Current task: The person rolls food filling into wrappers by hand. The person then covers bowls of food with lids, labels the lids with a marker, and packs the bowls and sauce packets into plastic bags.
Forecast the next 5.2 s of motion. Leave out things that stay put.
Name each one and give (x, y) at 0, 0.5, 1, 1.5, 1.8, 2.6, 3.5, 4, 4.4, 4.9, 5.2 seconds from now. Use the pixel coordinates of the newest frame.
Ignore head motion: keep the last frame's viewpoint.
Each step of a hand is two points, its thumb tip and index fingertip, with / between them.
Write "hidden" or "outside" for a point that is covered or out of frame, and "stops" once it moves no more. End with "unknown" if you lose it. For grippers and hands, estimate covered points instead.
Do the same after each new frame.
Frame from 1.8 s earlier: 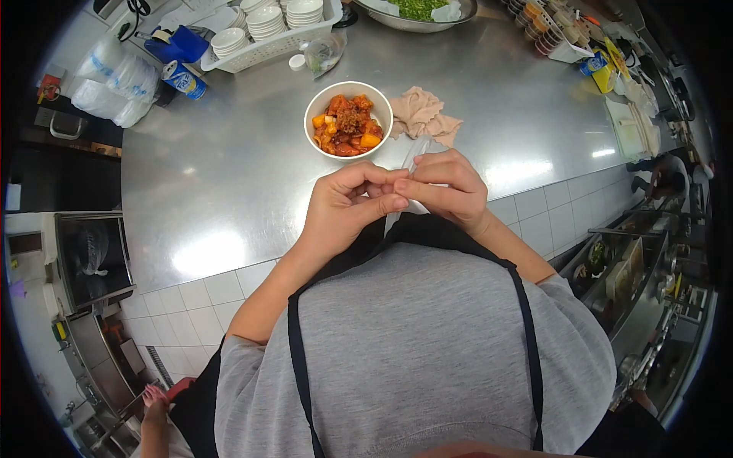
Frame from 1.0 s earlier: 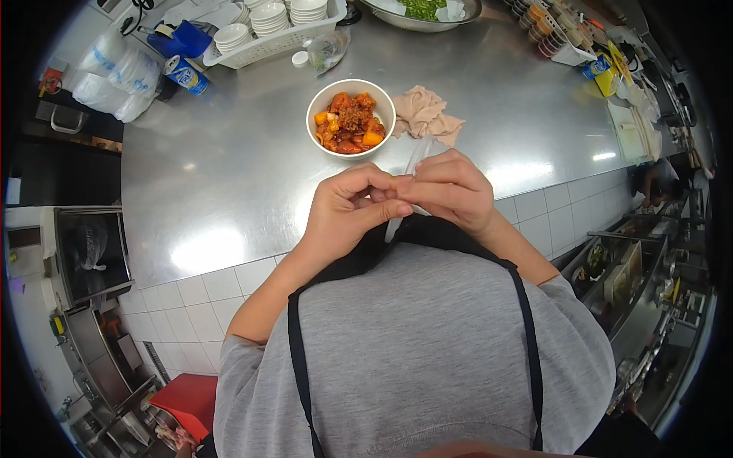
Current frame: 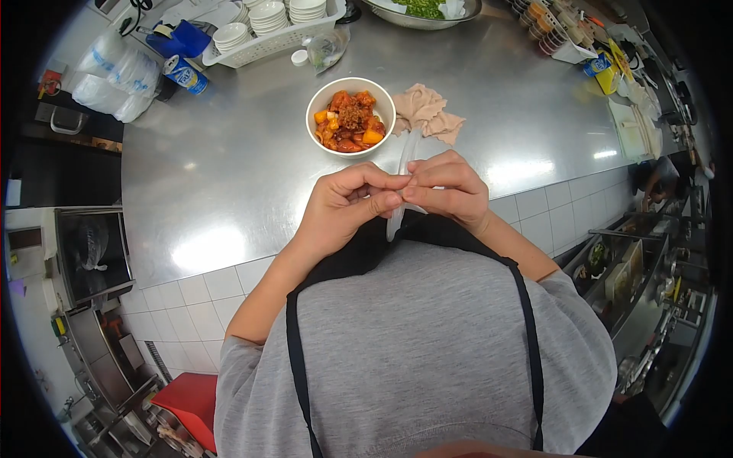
clear round plastic lid: (402, 183) (402, 183) (408, 182) (419, 168) (410, 170) (422, 166) (385, 156) (172, 132) (235, 109) (248, 104) (274, 73)
clear round plastic lid: (405, 183) (405, 183) (411, 182) (411, 167) (402, 169) (408, 165) (424, 152) (467, 98) (413, 61) (382, 64) (382, 64)
crumpled beige cloth: (427, 113) (427, 113) (427, 113) (427, 113) (427, 113) (427, 113) (427, 113) (427, 113) (427, 113) (418, 117) (411, 81)
left hand: (395, 199)/(403, 182) (396, 196)/(403, 187) (404, 205)/(412, 187) (421, 207)/(425, 186) (417, 209)/(420, 188) (422, 204)/(429, 187) (372, 186)/(366, 186) (170, 161)/(174, 162) (251, 125)/(248, 121) (263, 121)/(262, 118) (267, 103)/(264, 99)
right hand: (409, 206)/(402, 193) (409, 206)/(402, 196) (411, 199)/(418, 187) (435, 204)/(433, 198) (428, 200)/(424, 197) (438, 196)/(430, 192) (457, 171)/(457, 171) (505, 105)/(499, 103) (448, 64)/(446, 65) (419, 117)/(417, 95) (393, 68)/(398, 32)

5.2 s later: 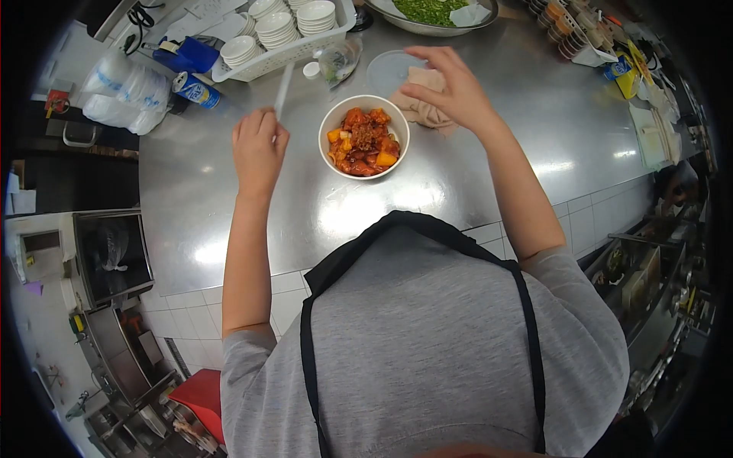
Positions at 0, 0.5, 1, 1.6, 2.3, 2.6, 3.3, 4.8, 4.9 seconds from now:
white paper bowl of food: (364, 137) (364, 137) (364, 137) (364, 137) (344, 136) (344, 135) (269, 173) stops
clear round plastic lid: (283, 97) (390, 130) (361, 135) (355, 140) (341, 133) (341, 132) (264, 171) stops
strip of clear tape: hidden hidden hidden hidden hidden hidden hidden (211, 101) (228, 143)
left hand: (278, 128)/(275, 124) (322, 136)/(311, 122) (337, 128)/(317, 111) (309, 118)/(297, 107) (304, 123)/(304, 114) (313, 108)/(317, 109) (214, 127)/(220, 121) (180, 85)/(183, 83) (191, 126)/(194, 127)
right hand: (406, 90)/(410, 49) (401, 95)/(397, 86) (366, 102)/(358, 93) (368, 120)/(375, 98) (350, 99)/(352, 96) (343, 96)/(346, 96) (245, 106)/(236, 87) (276, 136)/(288, 133) (303, 180)/(313, 176)

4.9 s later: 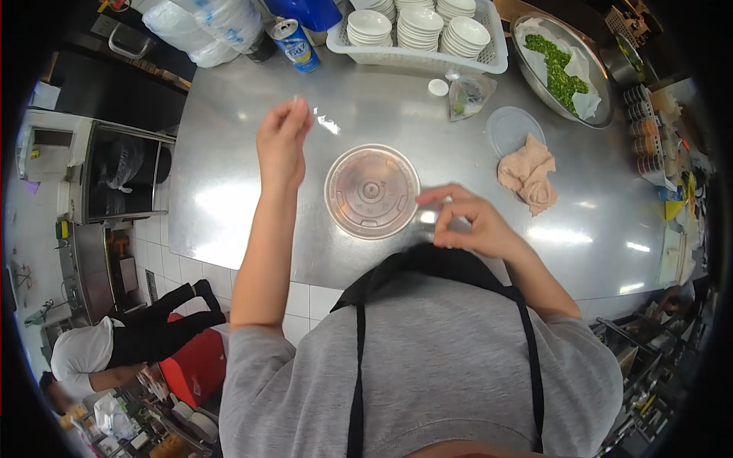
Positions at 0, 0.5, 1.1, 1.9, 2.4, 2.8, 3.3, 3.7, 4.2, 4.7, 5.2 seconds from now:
white paper bowl of food: (372, 192) (379, 195) (381, 182) (381, 182) (381, 182) (381, 182) (381, 182) (378, 182) (393, 195) stops
clear round plastic lid: (371, 190) (379, 192) (382, 181) (382, 181) (382, 181) (382, 181) (382, 181) (378, 179) (392, 194) stops
black and silver marker: hidden hidden hidden hidden (362, 94) (439, 254) (588, 313) (422, 166) (402, 171) (398, 169) (405, 166)
black marker cap: hidden hidden hidden hidden hidden (403, 272) (355, 341) (329, 165) (343, 199) stops
strip of clear tape: (369, 158) (380, 194) (382, 182) (382, 182) (382, 182) (382, 182) (382, 182) hidden hidden hidden hidden
left hand: (303, 99)/(305, 100) (347, 167)/(351, 169) outside outside (357, 116)/(330, 28) (412, 280)/(399, 265) (363, 344)/(360, 330) (350, 166)/(342, 172) (365, 202)/(354, 204) stops
right hand: (435, 236)/(446, 235) (416, 220)/(412, 199) (435, 172)/(451, 157) (437, 166)/(451, 156) (444, 173)/(445, 164) (434, 257)/(431, 251) (578, 302)/(557, 295) (398, 154)/(393, 149) (378, 179)/(387, 186) stops

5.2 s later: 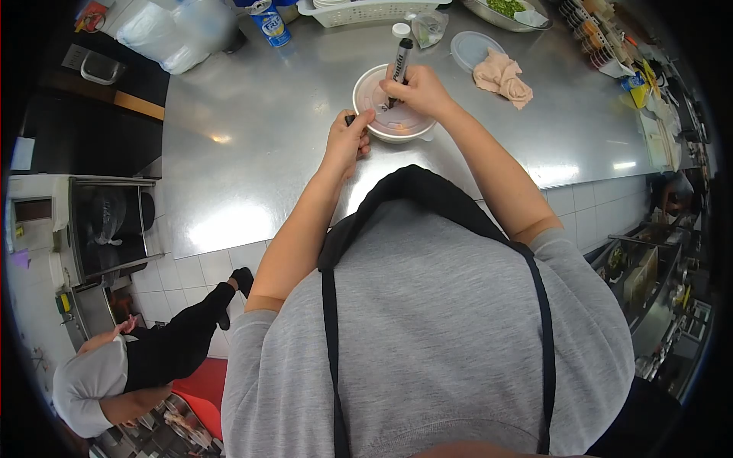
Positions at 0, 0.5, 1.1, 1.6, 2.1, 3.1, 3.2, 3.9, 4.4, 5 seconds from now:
black and silver marker: (399, 71) (409, 68) (417, 64) (414, 64) (416, 62) (431, 118) (459, 128) (422, 58) stops
black marker cap: (349, 119) (351, 119) (351, 119) (352, 120) (363, 127) (395, 146) (420, 149) (431, 79) stops
right hand: (384, 83)/(390, 89) (391, 79)/(400, 85) (400, 74)/(408, 81) (400, 74)/(411, 79) (401, 73)/(413, 80) (400, 130)/(402, 138) (428, 132)/(430, 139) (480, 129)/(488, 111) (473, 241)/(481, 227) (478, 314)/(479, 314)

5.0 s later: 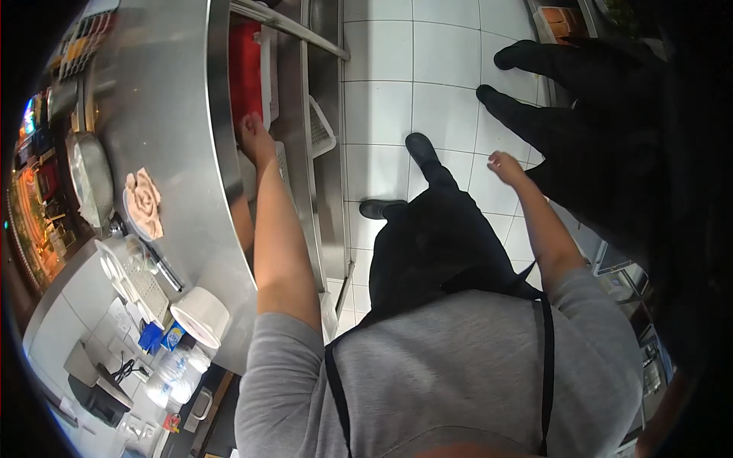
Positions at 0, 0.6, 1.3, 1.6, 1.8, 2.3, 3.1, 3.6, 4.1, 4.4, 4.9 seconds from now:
red plastic bag: (245, 71) (252, 75) (228, 394) (244, 425) (236, 416) (227, 415) (221, 402) (223, 390) (232, 395) (230, 392) (230, 389)
left hand: (255, 112)/(250, 113) (269, 87)/(267, 88) (187, 406)/(187, 401) (235, 430)/(208, 419) (223, 419)/(214, 410) (206, 423)/(196, 439) (189, 403)/(188, 400) (197, 386)/(199, 382) (192, 388)/(192, 383) (192, 385)/(193, 381) (191, 379)/(192, 376)
right hand: (487, 168)/(490, 161) (447, 167)/(450, 139) (225, 329)/(233, 317) (220, 422)/(213, 413) (222, 420)/(196, 409) (198, 416)/(194, 409) (193, 390)/(189, 388) (185, 388)/(182, 383) (188, 384)/(186, 380) (191, 383)/(190, 378) (190, 377)/(191, 373)

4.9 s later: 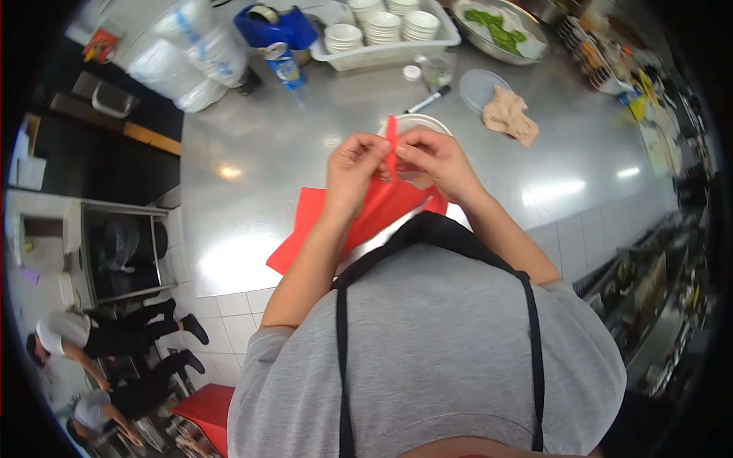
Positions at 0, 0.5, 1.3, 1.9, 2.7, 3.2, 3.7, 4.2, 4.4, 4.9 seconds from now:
white paper bowl of food: (418, 137) (418, 137) (418, 137) (418, 137) (418, 137) (418, 137) (415, 156) (366, 205) (376, 193) (334, 147)
clear round plastic lid: (418, 135) (418, 135) (418, 135) (418, 135) (418, 135) (418, 135) (415, 152) (365, 200) (375, 190) (331, 143)
red plastic bag: (361, 213) (310, 234) (268, 224) (302, 273) (290, 181) (316, 126) (284, 176) (276, 177) (288, 187) (305, 189)
left hand: (383, 144)/(385, 145) (350, 157)/(352, 157) (204, 191)/(203, 183) (241, 188)/(176, 131) (182, 211)/(165, 177) (245, 247)/(251, 218) (234, 227)/(212, 194) (277, 222)/(280, 195) (322, 256)/(332, 248) (372, 244)/(351, 198)
right hand: (403, 149)/(397, 148) (364, 157)/(362, 158) (369, 161)/(351, 163) (394, 190)/(392, 187) (375, 131)/(361, 110) (399, 56)/(396, 35) (442, 139)/(443, 141) (401, 178)/(399, 178) (376, 166)/(369, 167) (352, 148)/(344, 148)

